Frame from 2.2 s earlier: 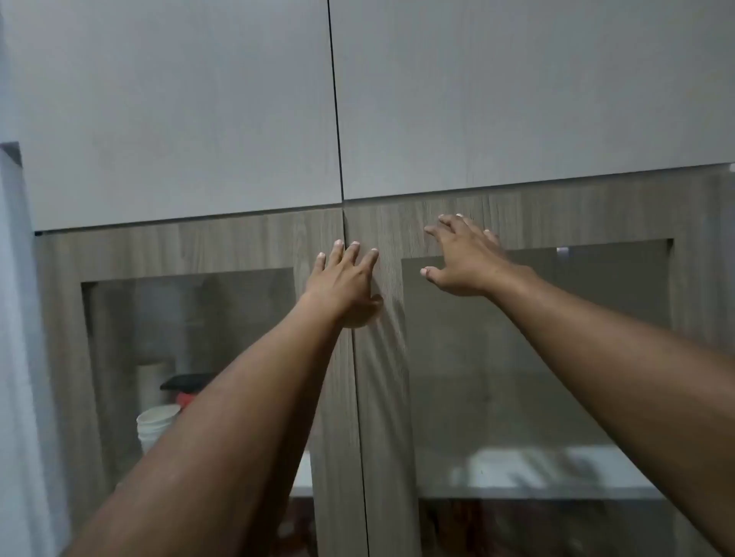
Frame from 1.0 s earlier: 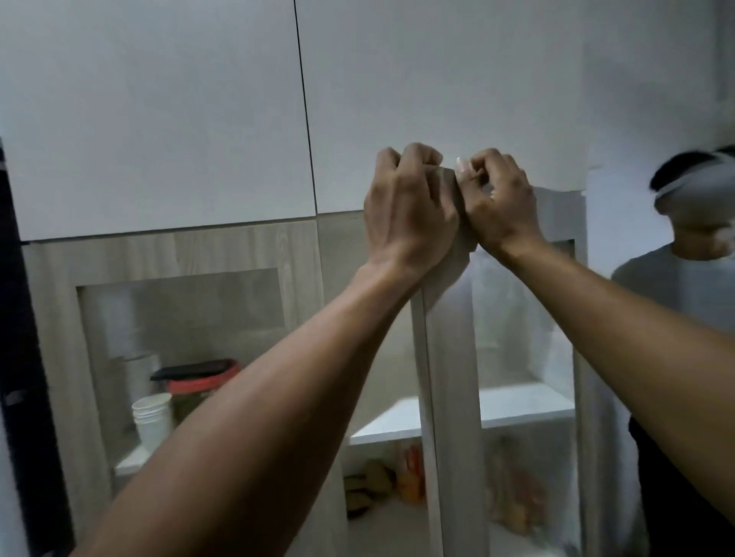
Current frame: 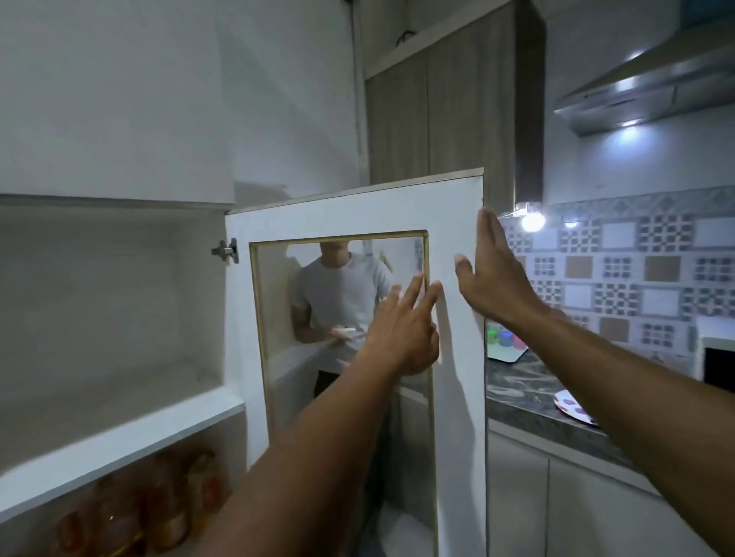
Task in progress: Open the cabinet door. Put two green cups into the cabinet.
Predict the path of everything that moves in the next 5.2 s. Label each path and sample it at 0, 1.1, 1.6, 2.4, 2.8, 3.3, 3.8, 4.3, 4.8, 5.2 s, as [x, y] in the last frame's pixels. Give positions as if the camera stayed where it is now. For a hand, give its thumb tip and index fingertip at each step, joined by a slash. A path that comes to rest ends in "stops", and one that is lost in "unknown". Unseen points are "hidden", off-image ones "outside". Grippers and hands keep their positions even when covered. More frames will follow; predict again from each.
wood-framed glass cabinet door: [354, 413] [363, 393] stops
translucent green lidded cup: hidden hidden hidden hidden hidden hidden outside [132, 399] [170, 368] [160, 348]
translucent green lidded cup: hidden hidden hidden hidden hidden hidden outside [40, 437] [115, 381] [116, 357]
left hand: [440, 323]/[439, 280] [219, 426]/[211, 364] unknown
right hand: [454, 258]/[479, 212] [251, 381]/[252, 341] unknown

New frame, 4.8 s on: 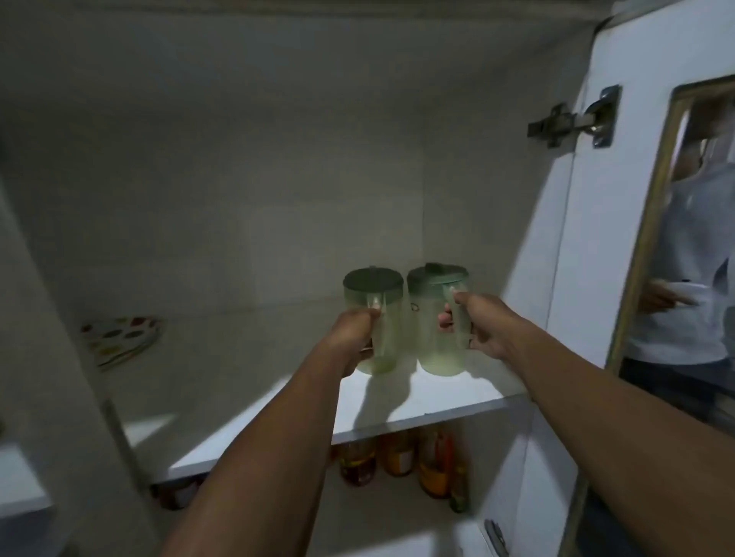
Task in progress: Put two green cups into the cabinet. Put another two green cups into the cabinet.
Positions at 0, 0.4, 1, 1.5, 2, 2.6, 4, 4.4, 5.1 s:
translucent green lidded cup: [440, 318] [411, 276] [412, 265] stops
translucent green lidded cup: [374, 319] [368, 279] [373, 268] stops
left hand: [377, 307]/[387, 315] [376, 270]/[378, 278] [376, 253]/[375, 272] [355, 254]/[355, 274] [74, 377]/[75, 404] unknown
right hand: [452, 292]/[442, 310] [419, 264]/[413, 276] [416, 244]/[416, 267] [415, 246]/[422, 252] [179, 373]/[191, 380] unknown

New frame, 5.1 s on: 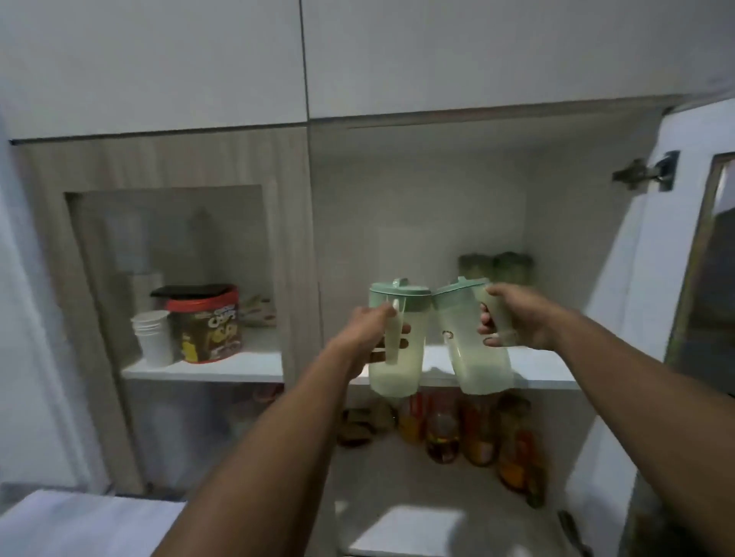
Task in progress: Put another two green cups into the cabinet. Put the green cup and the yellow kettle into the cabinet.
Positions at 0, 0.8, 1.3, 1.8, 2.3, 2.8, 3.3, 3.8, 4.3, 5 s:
translucent green lidded cup: [472, 336] [449, 291] [442, 283] stops
translucent green lidded cup: [397, 339] [415, 291] [411, 283] stops
left hand: [391, 309]/[396, 320] [413, 287]/[419, 288] [410, 277]/[411, 281] [409, 270]/[407, 281] [365, 300]/[371, 303] outside unknown
right hand: [486, 291]/[483, 309] [458, 279]/[450, 285] [445, 272]/[441, 280] [452, 267]/[459, 280] [389, 296]/[392, 302] [26, 444]/[45, 449] outside outside outside [36, 459]/[30, 499]

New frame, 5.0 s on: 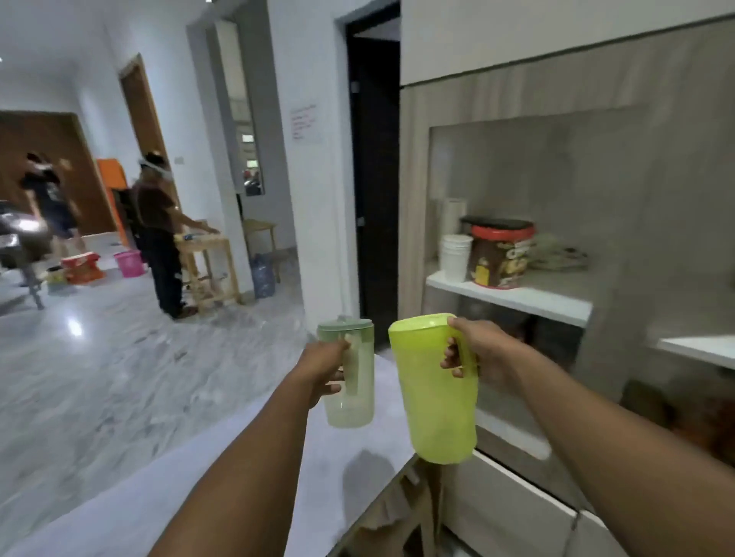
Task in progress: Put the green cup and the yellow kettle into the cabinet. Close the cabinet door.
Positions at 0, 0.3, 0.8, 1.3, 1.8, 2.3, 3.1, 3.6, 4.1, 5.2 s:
translucent green lidded cup: [348, 372] [602, 321] outside outside outside outside stops
yellow plastic kettle: [436, 387] [720, 340] outside outside outside outside stops
left hand: [350, 342]/[350, 355] [613, 279]/[603, 299] outside outside outside outside outside unknown
right hand: [447, 319]/[451, 343] outside outside outside outside outside outside unknown

